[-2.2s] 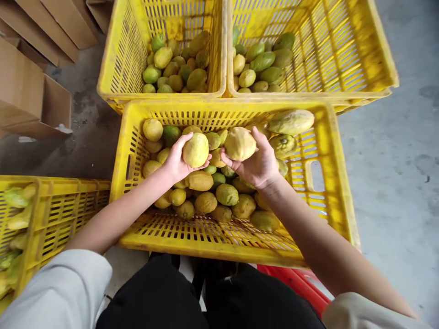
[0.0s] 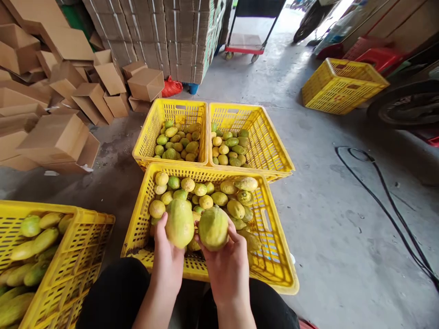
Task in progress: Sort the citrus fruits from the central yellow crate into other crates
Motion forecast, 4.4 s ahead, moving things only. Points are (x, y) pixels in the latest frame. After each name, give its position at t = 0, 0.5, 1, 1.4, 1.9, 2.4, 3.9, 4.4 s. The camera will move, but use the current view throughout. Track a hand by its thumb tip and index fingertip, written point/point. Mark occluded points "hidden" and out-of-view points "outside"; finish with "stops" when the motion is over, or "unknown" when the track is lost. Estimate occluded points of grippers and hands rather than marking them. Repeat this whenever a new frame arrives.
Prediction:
large smooth yellow-green citrus fruit: (180, 222) (174, 220) (177, 219) (178, 223) (175, 224) (178, 223) (188, 234) (185, 235)
large mottled yellow-green citrus fruit: (213, 228) (239, 229) (232, 230) (223, 230) (223, 226) (219, 227) (227, 232) (224, 234)
left hand: (169, 207)/(178, 204) (167, 207)/(170, 201) (166, 213)/(168, 200) (175, 210)/(173, 205) (161, 215)/(167, 204) (175, 215)/(174, 204) (181, 214)/(180, 206) (169, 218)/(173, 207)
right hand: (228, 218)/(221, 209) (238, 224)/(243, 212) (243, 220)/(237, 211) (224, 220)/(229, 213) (237, 223)/(236, 212) (231, 225)/(225, 208) (235, 224)/(234, 213) (238, 221)/(230, 215)

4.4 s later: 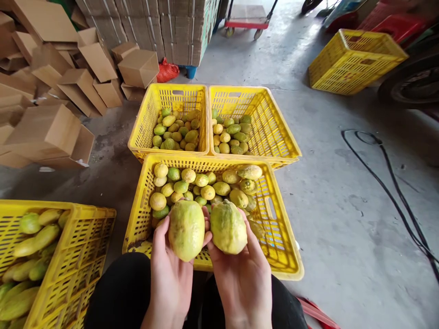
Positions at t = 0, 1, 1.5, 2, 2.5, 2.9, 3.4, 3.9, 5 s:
large smooth yellow-green citrus fruit: (187, 229) (177, 228) (179, 225) (181, 223) (181, 225) (186, 224) (184, 227) (186, 230) (192, 229)
large mottled yellow-green citrus fruit: (228, 228) (227, 224) (228, 225) (229, 225) (232, 230) (232, 232) (232, 232) (228, 225) (247, 241)
left hand: (168, 213)/(172, 201) (165, 221)/(171, 206) (162, 211)/(171, 203) (170, 211)/(173, 200) (157, 218)/(168, 204) (167, 212)/(174, 199) (167, 215)/(173, 200) (168, 217)/(169, 200) (185, 219)/(184, 208)
right hand: (244, 214)/(234, 207) (242, 217)/(227, 208) (245, 217)/(229, 203) (246, 220)/(236, 208) (251, 222)/(231, 211) (250, 226)/(231, 206) (262, 227)/(234, 210) (243, 232)/(235, 202) (247, 231)/(246, 212)

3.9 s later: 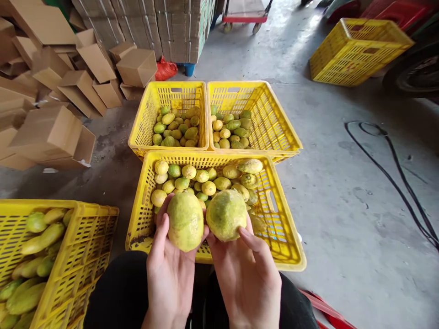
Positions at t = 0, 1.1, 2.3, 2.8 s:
large smooth yellow-green citrus fruit: (185, 221) (191, 221) (186, 212) (168, 202)
large mottled yellow-green citrus fruit: (226, 215) (246, 230) (222, 212) (228, 213)
left hand: (167, 209)/(168, 193) (184, 210)/(183, 200) (171, 202)/(175, 195) (154, 188)/(155, 186)
right hand: (240, 220)/(233, 193) (244, 219)/(245, 202) (245, 208)/(232, 198) (236, 208)/(227, 201)

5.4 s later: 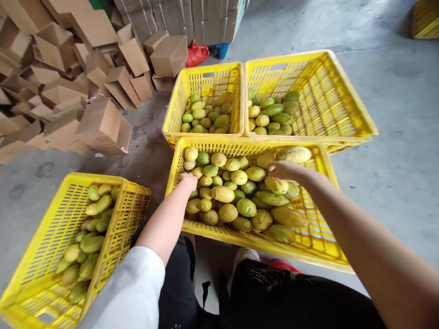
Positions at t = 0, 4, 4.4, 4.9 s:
dark green citrus fruit: hidden (251, 148) (250, 148) (264, 144)
right hand: (272, 168)/(271, 171) (249, 137)/(248, 137) (255, 140)/(251, 138) (267, 131)/(262, 136)

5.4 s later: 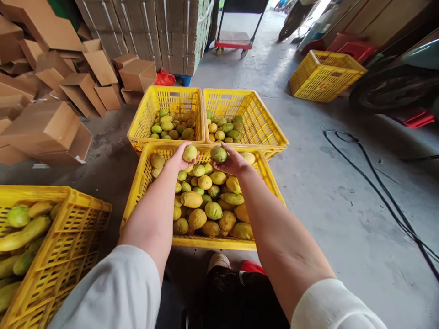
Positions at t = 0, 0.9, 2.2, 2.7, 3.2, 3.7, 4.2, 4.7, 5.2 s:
dark green citrus fruit: (219, 154) (218, 158) (216, 152) (214, 152) (211, 155) (212, 150) stops
right hand: (218, 146)/(216, 148) (214, 151)/(214, 152) (211, 141)/(212, 145) (215, 143)/(211, 145) (207, 145)/(207, 147) (210, 139)/(209, 142) (210, 141)/(211, 143) (215, 143)/(213, 141) (206, 137)/(208, 144)

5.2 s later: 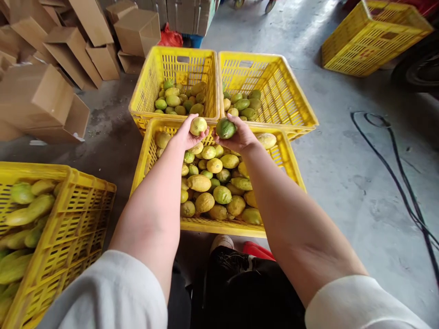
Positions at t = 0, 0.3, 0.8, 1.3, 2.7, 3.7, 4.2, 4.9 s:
small yellow citrus fruit: (198, 126) (195, 128) (201, 130) (200, 129) (201, 129) (203, 124) (200, 125) (191, 148)
dark green citrus fruit: (226, 128) (226, 128) (224, 130) (222, 127) (227, 135) (230, 139) (229, 140) (241, 151)
left hand: (197, 113)/(206, 119) (193, 116)/(201, 120) (207, 115)/(208, 125) (201, 118)/(205, 124) (199, 118)/(210, 120) (202, 109)/(213, 117) (204, 111)/(210, 116) (198, 135)/(196, 136)
right hand: (223, 111)/(224, 120) (231, 114)/(227, 117) (221, 115)/(222, 121) (220, 116)/(219, 118) (233, 118)/(227, 125) (238, 125)/(231, 127) (232, 123)/(225, 132) (247, 135)/(235, 135)

